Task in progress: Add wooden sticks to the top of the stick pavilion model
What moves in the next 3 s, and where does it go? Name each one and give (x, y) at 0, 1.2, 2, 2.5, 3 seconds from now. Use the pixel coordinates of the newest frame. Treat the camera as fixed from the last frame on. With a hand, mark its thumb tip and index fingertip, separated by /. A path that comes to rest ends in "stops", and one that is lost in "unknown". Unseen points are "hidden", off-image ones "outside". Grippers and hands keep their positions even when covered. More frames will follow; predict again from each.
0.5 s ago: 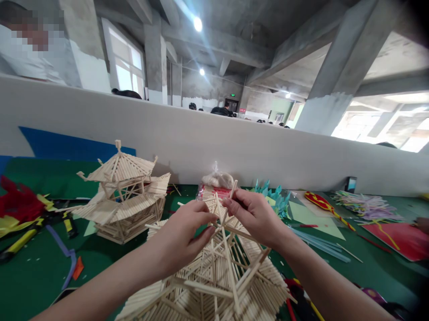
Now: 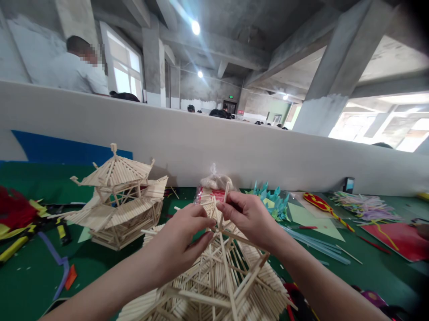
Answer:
short wooden stick: (225, 200) (230, 196) hidden hidden (154, 310)
blue hot glue gun: (298, 267) (298, 267) (298, 267) (300, 261) (332, 196)
right hand: (220, 207)/(233, 217) (224, 203)/(223, 213) (314, 256)/(312, 254) (311, 274)/(312, 273) (338, 216)/(334, 215)

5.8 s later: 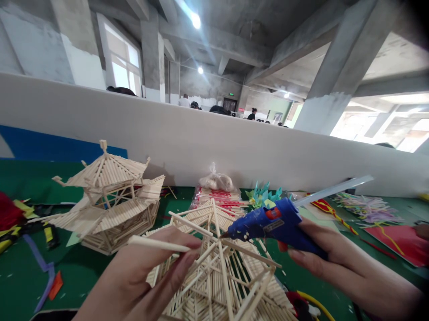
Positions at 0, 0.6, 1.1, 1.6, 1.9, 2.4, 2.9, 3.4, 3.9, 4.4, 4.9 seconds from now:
short wooden stick: (161, 244) (201, 206) (215, 206) (221, 209) (221, 209) (222, 210) (224, 212) stops
blue hot glue gun: (276, 225) (278, 226) (287, 226) (290, 229) (290, 228) (303, 227) (313, 252) (305, 276) hidden hidden hidden
left hand: (192, 259)/(198, 242) (211, 220)/(207, 238) (219, 213)/(209, 234) (225, 217)/(210, 235) (225, 218)/(210, 236) (226, 221)/(208, 237) (227, 222)/(209, 237) (227, 221)/(212, 238) (229, 224)/(227, 240) (229, 225)/(232, 237) (229, 226)/(233, 237)
right hand: (294, 251)/(279, 221) (297, 251)/(281, 225) (304, 248)/(288, 247) (306, 253)/(286, 242) (306, 255)/(287, 240) (320, 254)/(311, 254) (316, 266)/(318, 270) (314, 261)/(312, 253) (226, 222)/(223, 210) (224, 212)/(219, 220) (224, 213)/(221, 222)

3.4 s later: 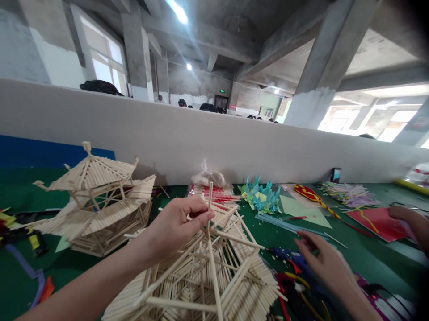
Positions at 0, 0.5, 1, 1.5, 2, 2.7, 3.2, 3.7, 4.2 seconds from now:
left hand: (213, 212)/(199, 228) (213, 214)/(212, 229) (214, 215)/(217, 226) stops
right hand: (297, 244)/(297, 238) (210, 212)/(208, 202) (209, 204)/(205, 212) (208, 205)/(207, 213) (208, 205)/(207, 214) (208, 205)/(206, 213) (209, 206)/(209, 215) stops

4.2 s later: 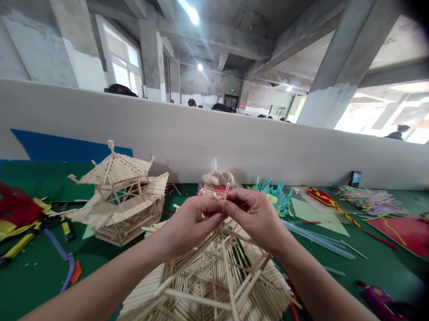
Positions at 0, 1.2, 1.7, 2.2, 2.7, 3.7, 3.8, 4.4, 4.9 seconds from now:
right hand: (222, 204)/(223, 214) (222, 205)/(216, 210) (219, 209)/(216, 214) (221, 209)/(216, 217) (220, 209)/(217, 217) (220, 210)/(215, 217) (220, 210)/(216, 218) (220, 210)/(215, 217) (220, 210)/(213, 215)

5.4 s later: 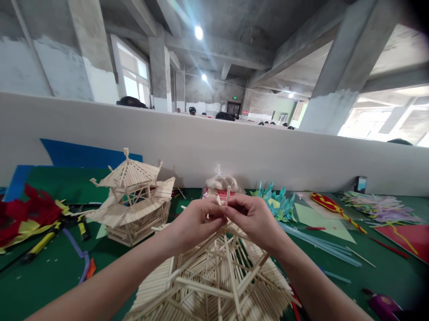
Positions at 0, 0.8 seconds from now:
right hand: (223, 209)/(218, 214) (228, 208)/(224, 204)

